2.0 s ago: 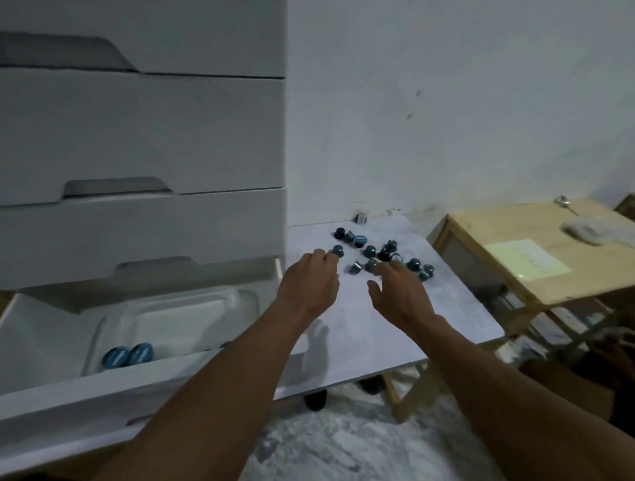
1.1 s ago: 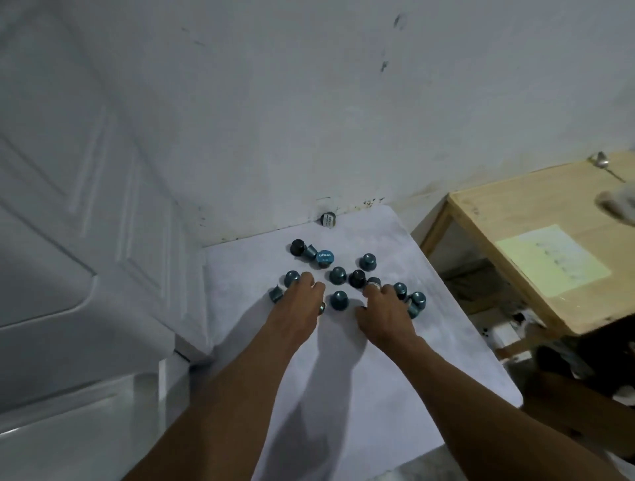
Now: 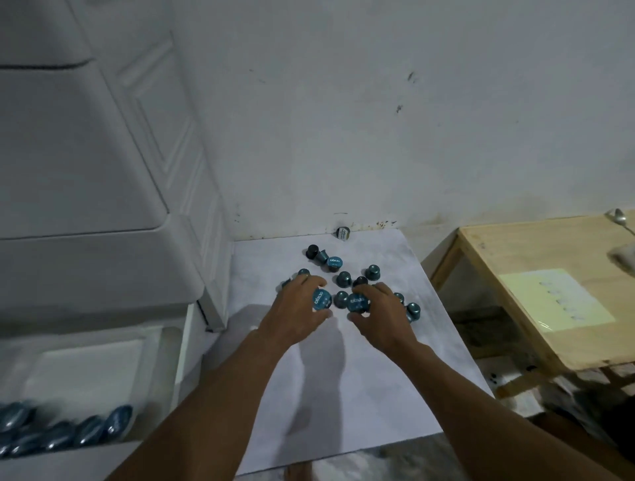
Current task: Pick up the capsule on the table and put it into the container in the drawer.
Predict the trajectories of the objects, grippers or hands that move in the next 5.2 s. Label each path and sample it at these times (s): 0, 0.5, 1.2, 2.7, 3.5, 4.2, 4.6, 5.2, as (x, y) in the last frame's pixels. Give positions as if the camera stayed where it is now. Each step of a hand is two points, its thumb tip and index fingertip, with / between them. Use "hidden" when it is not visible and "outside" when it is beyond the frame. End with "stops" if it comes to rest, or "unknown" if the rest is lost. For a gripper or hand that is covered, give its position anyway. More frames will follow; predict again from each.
teal capsule with blue lid: (321, 299) (221, 363) outside (57, 408) (71, 412) stops
teal capsule with blue lid: (357, 303) (275, 362) (2, 421) (75, 401) (56, 419) hidden hidden hidden
left hand: (333, 311)/(325, 283) (235, 395)/(219, 352) outside (29, 417)/(42, 400) (26, 394)/(38, 388) (161, 386)/(166, 358) (266, 393)/(264, 363) (277, 286)/(282, 279)
right hand: (348, 313)/(352, 289) (261, 385)/(265, 340) outside/(3, 397) (72, 406)/(79, 384) (63, 399)/(72, 382) (235, 385)/(252, 354) (345, 407)/(355, 371) (315, 290)/(316, 270)

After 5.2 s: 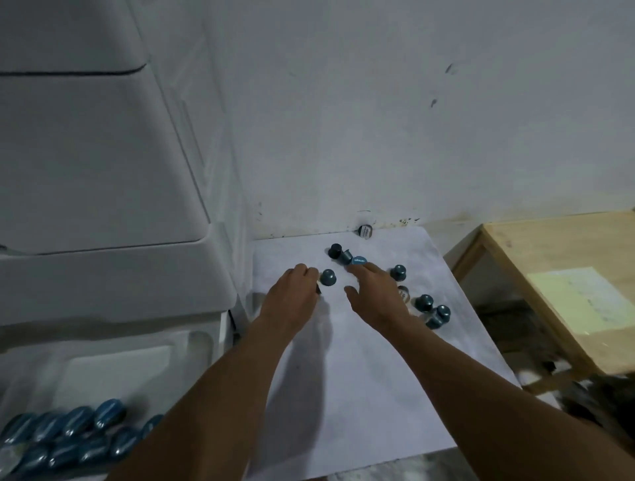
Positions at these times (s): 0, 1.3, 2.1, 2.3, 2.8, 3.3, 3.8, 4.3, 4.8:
teal capsule with white lid: (317, 289) (309, 269) (336, 279) (329, 320) (239, 388) (148, 369) (110, 377) (108, 356) (114, 364)
teal capsule with blue lid: (327, 277) (330, 264) (378, 281) (376, 309) (277, 383) (201, 364) (149, 378) (157, 342) (160, 358)
left hand: (311, 283)/(315, 275) (314, 274)/(307, 255) (350, 290)/(340, 260) (342, 335)/(335, 299) (218, 391)/(220, 378) (130, 372)/(138, 354) (115, 378)/(117, 370) (118, 375)/(109, 341) (115, 384)/(122, 351)
right hand: (349, 286)/(348, 267) (331, 271)/(325, 252) (377, 293)/(369, 268) (380, 319)/(364, 293) (265, 396)/(265, 367) (190, 380)/(180, 358) (142, 390)/(122, 382) (147, 363)/(143, 335) (149, 377)/(152, 347)

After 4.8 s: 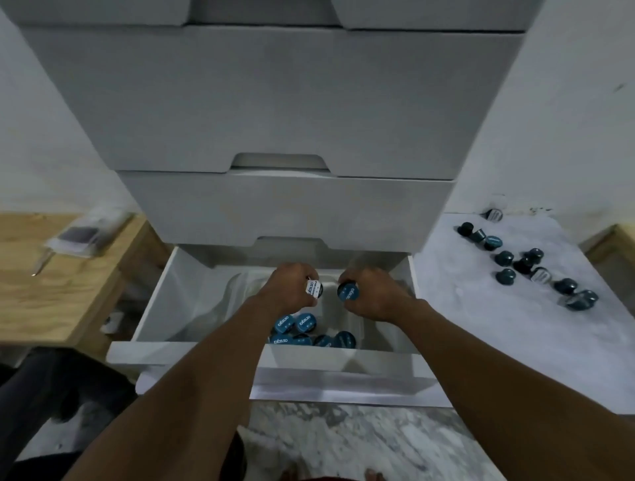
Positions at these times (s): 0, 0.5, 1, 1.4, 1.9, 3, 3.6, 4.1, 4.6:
teal capsule with white lid: (314, 289) (323, 303) (320, 312) (322, 322) stops
teal capsule with blue lid: (348, 291) (342, 306) (341, 313) (340, 323) stops
teal capsule with white lid: (578, 303) (578, 303) (578, 303) (578, 303) (578, 303) (578, 303) (578, 303) (568, 304) (564, 296)
teal capsule with blue lid: (588, 298) (588, 298) (588, 298) (588, 298) (588, 298) (588, 298) (588, 298) (587, 295) (604, 298)
left hand: (316, 304)/(316, 280) (321, 317)/(327, 298) (320, 306)/(325, 304) (324, 316)/(325, 312) (332, 287)/(332, 281) outside (595, 290)/(595, 286) (584, 297)/(578, 288) (585, 299)/(575, 288)
right hand: (344, 302)/(340, 281) (338, 310)/(332, 294) (338, 307)/(332, 300) (342, 315)/(333, 309) (348, 282)/(350, 280) outside (630, 305)/(617, 290) (588, 293)/(590, 292) (608, 300)/(604, 294)

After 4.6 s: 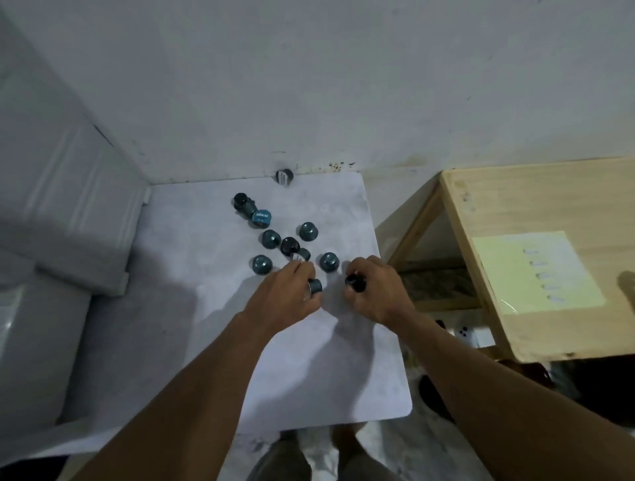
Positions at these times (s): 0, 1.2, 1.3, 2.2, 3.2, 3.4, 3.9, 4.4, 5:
teal capsule with white lid: (314, 286) outside outside outside outside outside outside outside hidden
teal capsule with blue lid: (355, 282) outside outside outside outside outside outside outside hidden
left hand: (317, 293)/(308, 281) outside outside outside outside outside outside outside outside
right hand: (347, 289)/(348, 280) outside outside outside outside outside outside outside outside

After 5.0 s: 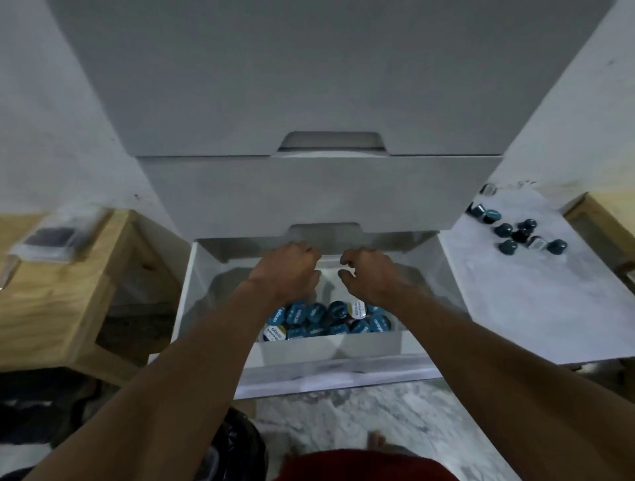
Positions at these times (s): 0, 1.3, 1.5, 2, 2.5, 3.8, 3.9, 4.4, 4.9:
teal capsule with white lid: (507, 247) (507, 247) (507, 247) (514, 251) (540, 253) (455, 319) (426, 323) (349, 303) (316, 278)
teal capsule with white lid: (537, 243) (537, 243) (537, 243) (534, 244) (565, 247) (509, 288) (481, 296) (390, 285) (346, 275)
left hand: (319, 269)/(314, 255) (553, 274)/(554, 253) (536, 261)/(538, 249) (521, 241)/(518, 238) (558, 252)/(549, 244) (488, 340)/(467, 302) (457, 344)/(438, 304) (369, 325)/(352, 286) (327, 291)/(320, 264)
right hand: (339, 269)/(340, 257) (607, 256)/(600, 243) (579, 246)/(569, 234) (551, 239)/(543, 239) (579, 247)/(573, 236) (527, 313)/(508, 271) (498, 324)/(478, 286) (392, 303)/(379, 270) (347, 284)/(335, 266)

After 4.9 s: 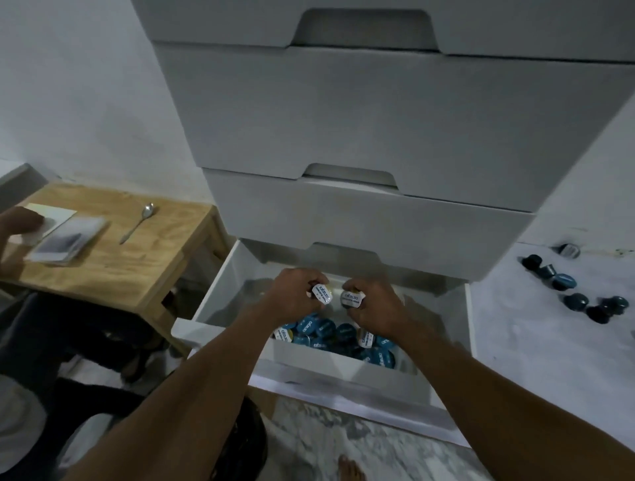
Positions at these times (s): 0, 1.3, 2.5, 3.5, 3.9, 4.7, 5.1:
teal capsule with white lid: (320, 293) (328, 303) (326, 306) (326, 306) (326, 306) hidden hidden
teal capsule with white lid: (351, 298) (351, 305) (347, 312) (347, 312) (347, 312) hidden hidden
left hand: (324, 306)/(327, 280) (322, 297)/(332, 293) (325, 282)/(332, 277) outside outside (614, 313)/(627, 308) (603, 315)/(614, 309)
right hand: (348, 306)/(342, 287) (353, 303)/(352, 295) (358, 292)/(363, 284) outside outside outside outside

